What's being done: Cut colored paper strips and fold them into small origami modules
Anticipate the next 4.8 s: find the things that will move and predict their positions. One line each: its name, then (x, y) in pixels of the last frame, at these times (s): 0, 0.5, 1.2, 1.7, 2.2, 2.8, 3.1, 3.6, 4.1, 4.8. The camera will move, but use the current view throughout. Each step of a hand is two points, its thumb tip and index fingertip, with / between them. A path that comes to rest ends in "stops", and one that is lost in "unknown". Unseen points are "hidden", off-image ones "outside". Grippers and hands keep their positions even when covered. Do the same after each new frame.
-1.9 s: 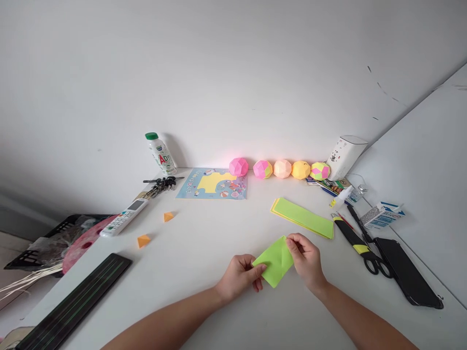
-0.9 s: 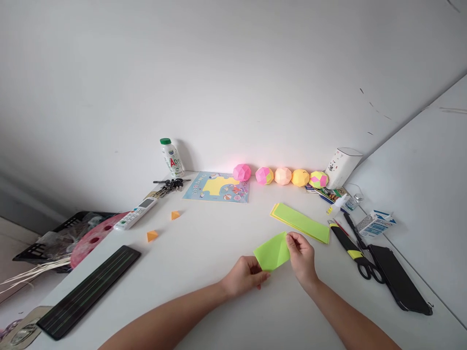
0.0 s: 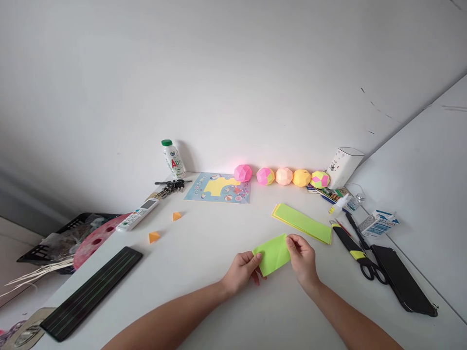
green paper strip: (273, 255) (270, 246) (263, 306) (263, 305) (264, 301) (277, 288) (267, 271) (268, 248) (255, 264) (260, 268)
left hand: (262, 252)/(261, 269) (255, 246)/(253, 253) (257, 282)/(254, 277) (254, 280)/(253, 276) (255, 277)/(253, 273) (258, 262)/(252, 263) (262, 267)/(260, 268) (246, 242)/(258, 262) (253, 251)/(265, 249) (250, 277)/(269, 257)
right hand: (287, 238)/(285, 240) (287, 239)/(286, 244) (263, 275)/(261, 279) (270, 275)/(270, 277) (264, 271)/(264, 274) (274, 259)/(279, 264) (274, 251)/(276, 257) (282, 259)/(273, 257) (267, 281)/(259, 278) (267, 263)/(266, 265)

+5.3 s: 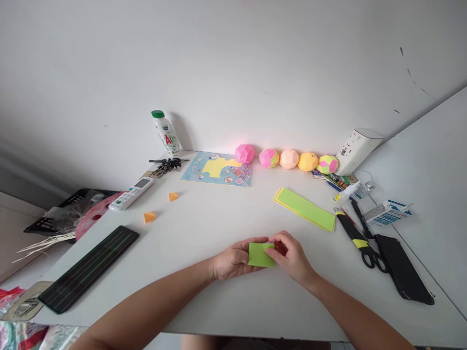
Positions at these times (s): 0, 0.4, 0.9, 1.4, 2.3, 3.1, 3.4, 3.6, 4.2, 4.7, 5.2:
green paper strip: (260, 255) (260, 257) (261, 258) (264, 254) (264, 254) (262, 253) (262, 253) (262, 253) (262, 254) (264, 255) (267, 270)
left hand: (248, 266)/(269, 240) (247, 267)/(268, 240) (247, 269)/(269, 241) (261, 249)/(268, 248) (261, 247)/(269, 250) (257, 243)/(263, 248) (257, 244)/(263, 249) (258, 244)/(263, 249) (259, 245)/(265, 249) (262, 247)/(263, 254) (268, 259)/(263, 271)
right hand: (268, 248)/(269, 246) (268, 249)/(272, 253) (269, 250)/(272, 255) (271, 247)/(275, 253) (270, 247)/(272, 254) (269, 250)/(272, 253) (270, 249)/(274, 255) (270, 248)/(275, 255) (269, 249)/(273, 255) (271, 248)/(270, 256) (267, 252)/(267, 262)

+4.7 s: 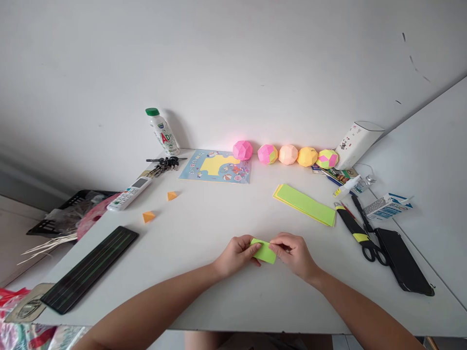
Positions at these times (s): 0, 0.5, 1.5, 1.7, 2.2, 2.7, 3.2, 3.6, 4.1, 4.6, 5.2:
green paper strip: (264, 252) (267, 267) (271, 255) (271, 255) (270, 255) (270, 256) (272, 253) (272, 246) (262, 270) stops
left hand: (262, 244)/(263, 251) (268, 256)/(264, 267) (268, 250)/(262, 259) (267, 248)/(260, 260) (271, 254)/(262, 265) (275, 260)/(262, 280) (276, 264)/(268, 279) (269, 250)/(270, 263) (256, 260)/(245, 260) (252, 263)/(243, 262) (252, 262)/(244, 262)
right hand: (270, 245)/(270, 252) (267, 248)/(267, 258) (278, 238)/(278, 248) (278, 239)/(278, 250) (277, 240)/(277, 250) (279, 242)/(278, 250) (283, 239)/(281, 247) (283, 238)/(282, 244) (267, 259)/(265, 260) (275, 260)/(277, 261) (270, 262)/(270, 264)

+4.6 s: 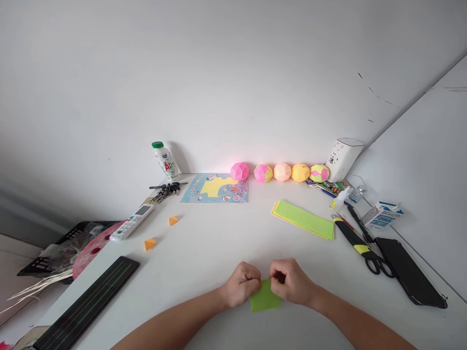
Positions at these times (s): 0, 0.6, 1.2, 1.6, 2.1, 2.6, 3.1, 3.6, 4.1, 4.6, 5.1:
green paper strip: (265, 297) (264, 294) (263, 293) (263, 287) (271, 284) (272, 281) (266, 270) (265, 262) (265, 258) (262, 259) (212, 215)
left hand: (254, 284)/(244, 284) (254, 283)/(245, 284) (254, 281)/(243, 281) (260, 276)/(261, 279) (260, 273)/(257, 274) (258, 261)/(253, 265) (261, 263)/(259, 269) (267, 271)/(263, 275) (267, 269)/(262, 274) (258, 256)/(251, 262) (214, 221)/(216, 222)
right hand: (278, 279)/(279, 281) (272, 282)/(272, 285) (268, 273)/(269, 275) (266, 277)/(272, 286) (272, 271)/(278, 280) (273, 268)/(280, 276) (275, 255)/(276, 267) (268, 274)/(272, 278) (269, 270)/(271, 266) (271, 260)/(278, 268) (296, 228)/(294, 222)

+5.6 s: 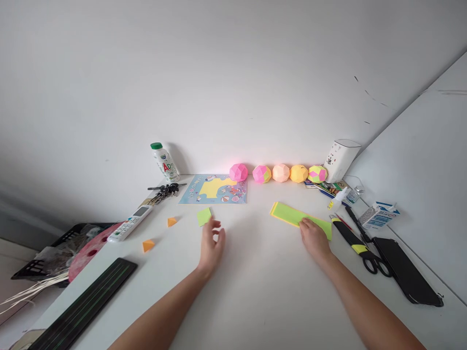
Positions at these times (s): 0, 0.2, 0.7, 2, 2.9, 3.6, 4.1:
green paper strip: (302, 219) (302, 219) (302, 218) (252, 265) (258, 261) (256, 276) (255, 275)
left hand: (219, 227)/(213, 218) (249, 261)/(256, 242) unknown
right hand: (303, 227)/(298, 225) (304, 227)/(299, 228) (304, 226)/(302, 232) (266, 279)/(259, 276) (273, 258)/(279, 263) (265, 263)/(270, 271) (266, 262)/(272, 271)

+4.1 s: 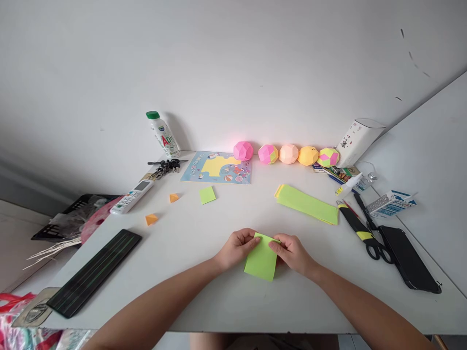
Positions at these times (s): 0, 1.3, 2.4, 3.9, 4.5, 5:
green paper strip: (261, 258) (261, 258) (262, 254) (259, 269) (270, 250) (278, 240)
left hand: (260, 237)/(261, 241) (260, 238)/(260, 242) (258, 236)/(258, 240) (264, 246)/(265, 252) (264, 242)/(261, 251) (262, 239)/(256, 246)
right hand: (270, 244)/(275, 252) (270, 244)/(273, 252) (272, 240)/(275, 250) (266, 247)/(268, 253) (280, 232)/(281, 239) (291, 226)/(290, 232)

